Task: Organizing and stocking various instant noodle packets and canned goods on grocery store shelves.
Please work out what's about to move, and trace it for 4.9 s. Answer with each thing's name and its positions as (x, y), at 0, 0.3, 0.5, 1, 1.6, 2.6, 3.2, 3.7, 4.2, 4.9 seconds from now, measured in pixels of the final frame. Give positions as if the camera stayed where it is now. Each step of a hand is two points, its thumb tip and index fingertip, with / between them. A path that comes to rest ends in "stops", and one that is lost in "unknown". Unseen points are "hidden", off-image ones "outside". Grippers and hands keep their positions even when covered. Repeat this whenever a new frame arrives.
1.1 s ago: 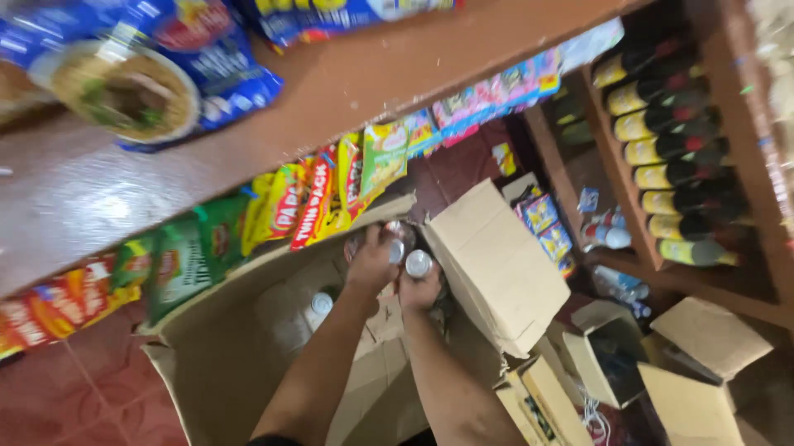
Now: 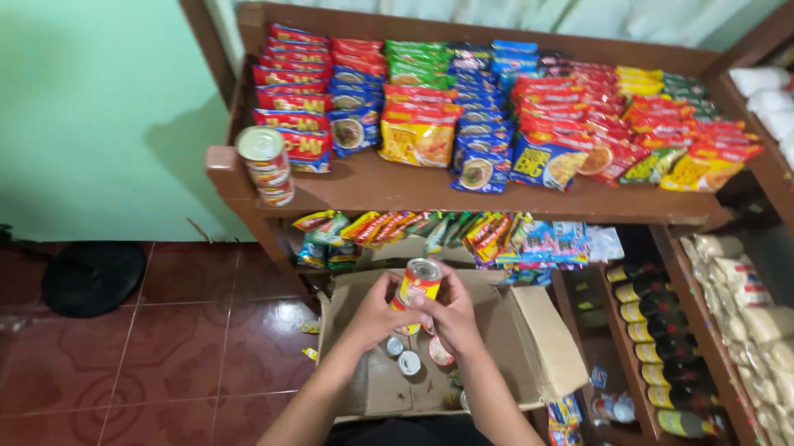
stacked pair of red and yellow cans: (416, 290) (381, 290) (370, 293) (408, 312) (549, 440) outside outside outside outside outside
left hand: (424, 317)/(409, 287) (398, 316)/(379, 282) (386, 319)/(366, 290) (417, 336)/(400, 305) outside/(523, 401) outside outside outside outside outside
right hand: (420, 296)/(433, 257) (384, 299)/(397, 257) (377, 305)/(389, 259) (411, 332)/(427, 290) (527, 445)/(575, 411) outside outside outside outside outside

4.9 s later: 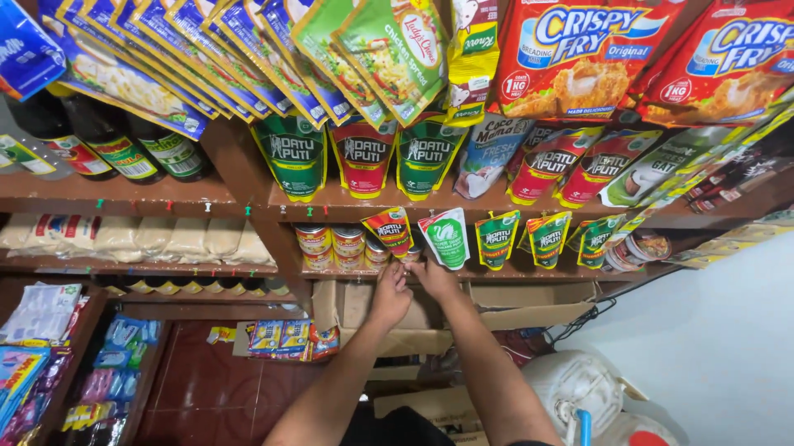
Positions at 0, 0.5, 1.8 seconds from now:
left hand: (406, 290)/(397, 259) (409, 294)/(397, 257) (379, 301)/(375, 284)
right hand: (407, 264)/(420, 249) (405, 265)/(416, 245) (406, 292)/(420, 271)

